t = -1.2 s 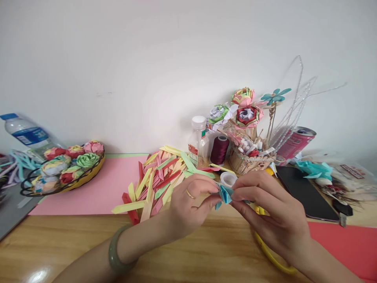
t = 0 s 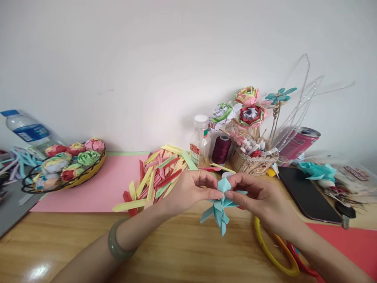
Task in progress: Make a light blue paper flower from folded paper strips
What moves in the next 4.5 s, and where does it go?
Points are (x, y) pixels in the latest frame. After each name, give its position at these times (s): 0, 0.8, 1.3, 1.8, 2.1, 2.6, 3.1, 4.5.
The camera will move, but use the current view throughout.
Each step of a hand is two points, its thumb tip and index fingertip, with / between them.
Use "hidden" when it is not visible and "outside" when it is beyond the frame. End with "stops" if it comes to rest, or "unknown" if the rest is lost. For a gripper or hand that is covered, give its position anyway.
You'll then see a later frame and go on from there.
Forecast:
light blue folded paper flower: (221, 204) (223, 204) (224, 201) (220, 193) (217, 190) (216, 188) (215, 188) (218, 187)
left hand: (226, 196)/(219, 191) (218, 193)/(222, 199) (219, 194)/(220, 196) (218, 183)/(218, 182) (215, 181)/(217, 180) (211, 176)/(212, 177) (209, 175)/(210, 177) (207, 181)/(213, 181)
right hand: (224, 192)/(226, 194) (231, 194)/(231, 200) (234, 194)/(229, 198) (231, 194)/(226, 195) (238, 197)/(222, 190) (239, 200)/(223, 192) (236, 198)/(223, 192) (242, 183)/(238, 190)

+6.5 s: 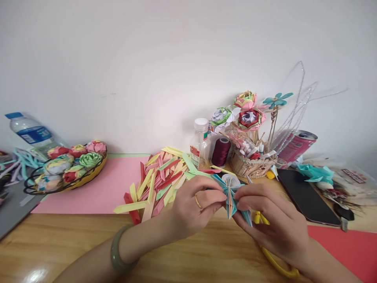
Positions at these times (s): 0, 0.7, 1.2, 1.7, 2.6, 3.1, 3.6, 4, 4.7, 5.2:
light blue folded paper flower: (230, 197) (222, 213) (222, 210) (222, 207) (221, 209) (222, 215) (226, 214) (226, 209) (217, 197) (217, 191)
left hand: (223, 199)/(229, 201) (229, 211)/(223, 205) (226, 205)/(222, 201) (221, 199)/(219, 197) (222, 202)/(217, 194) (216, 202)/(216, 200) (219, 194)/(221, 195) (222, 190)/(220, 182) (216, 184)/(219, 187) (211, 178)/(214, 182)
right hand: (237, 205)/(238, 211) (230, 203)/(239, 209) (225, 202)/(229, 202) (222, 196)/(225, 198) (223, 198)/(226, 200) (227, 202)/(230, 207) (229, 200)/(226, 200) (235, 196)/(230, 201) (242, 217)/(221, 204) (246, 225)/(222, 209)

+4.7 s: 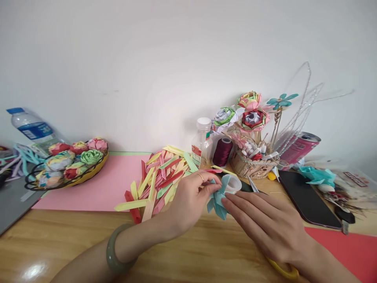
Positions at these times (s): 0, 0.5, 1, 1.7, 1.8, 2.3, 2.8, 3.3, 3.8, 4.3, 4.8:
light blue folded paper flower: (220, 197) (219, 191) (220, 192) (226, 197) (226, 198) (222, 205) (225, 195) (233, 188) (224, 196) (226, 212) (226, 212)
left hand: (218, 184)/(222, 187) (213, 178)/(216, 181) (214, 177)/(215, 179) (221, 182)/(219, 180) (221, 183)/(219, 178) (219, 188)/(223, 190) (217, 187)/(229, 186) (219, 193)/(239, 187) (224, 196)/(227, 192) (230, 201)/(222, 198) (229, 202)/(222, 196)
right hand: (245, 217)/(223, 204) (248, 226)/(223, 209) (249, 231)/(227, 217) (227, 188)/(222, 181) (228, 189)/(224, 183) (232, 193)/(228, 191) (234, 196)/(232, 190) (241, 193)/(235, 184) (234, 197)/(236, 202) (228, 196)/(229, 197) (228, 198)/(230, 198)

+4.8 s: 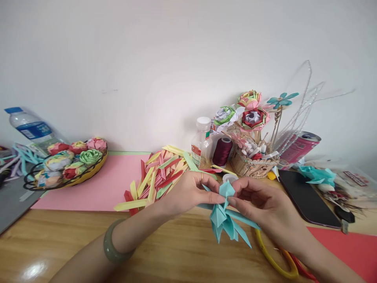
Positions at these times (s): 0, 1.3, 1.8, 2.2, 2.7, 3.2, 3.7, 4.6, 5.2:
light blue folded paper flower: (226, 212) (222, 188) (226, 185) (225, 183) (223, 186) (222, 190) (222, 188) (221, 186) (231, 208)
left hand: (229, 202)/(221, 196) (223, 185)/(224, 180) (220, 186)/(224, 185) (219, 184)/(216, 181) (222, 197)/(229, 206) (227, 202)/(225, 205) (225, 197)/(228, 203) (220, 184)/(214, 184) (224, 195)/(222, 193)
right hand: (228, 198)/(230, 198) (238, 197)/(237, 199) (230, 191)/(235, 207) (231, 190)/(238, 207) (231, 193)/(229, 191) (226, 194)/(222, 196) (228, 189)/(227, 200) (240, 177)/(253, 199) (292, 179)/(299, 183)

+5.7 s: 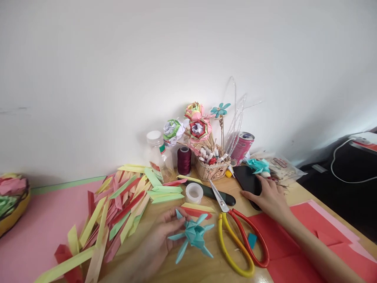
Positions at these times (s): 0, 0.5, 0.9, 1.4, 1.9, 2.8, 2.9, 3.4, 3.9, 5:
light blue folded paper flower: (193, 233) (194, 232) (194, 234) (196, 236) (188, 216) (191, 200) (189, 199) (195, 214) (187, 203) (189, 204)
left hand: (189, 216)/(185, 217) (189, 216)/(186, 217) (188, 217)/(186, 217) (189, 219)/(187, 219) (180, 208)/(174, 209) (188, 199)/(185, 197) (186, 197)/(185, 197) (194, 212)/(191, 209) (183, 201)/(186, 195) (181, 202)/(185, 200)
right hand: (243, 188)/(257, 176) (244, 187)/(257, 175) (243, 187)/(255, 175) (256, 183)/(253, 178) (197, 197)/(190, 192) (192, 190)/(189, 189) (192, 191)/(189, 190) (194, 198)/(191, 200) (189, 202)/(184, 193) (195, 203)/(190, 197)

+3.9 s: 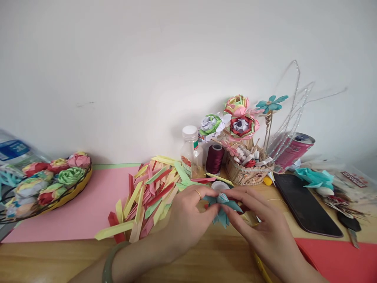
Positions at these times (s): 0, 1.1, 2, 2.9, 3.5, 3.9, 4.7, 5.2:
light blue folded paper flower: (223, 207) (227, 208) (227, 206) (224, 225) (225, 232) (224, 224) (225, 224) (225, 220)
left hand: (217, 203)/(220, 197) (218, 204)/(224, 204) (221, 208)/(223, 215) (231, 221)/(216, 211) (231, 226)/(219, 214) (231, 219)/(218, 208) (230, 219)/(219, 208) (224, 212)/(216, 206)
right hand: (225, 206)/(220, 195) (233, 208)/(228, 201) (237, 212)/(236, 219) (223, 219)/(221, 219) (223, 220)/(221, 222) (223, 213)/(221, 217) (224, 211)/(228, 214) (225, 209)/(225, 213)

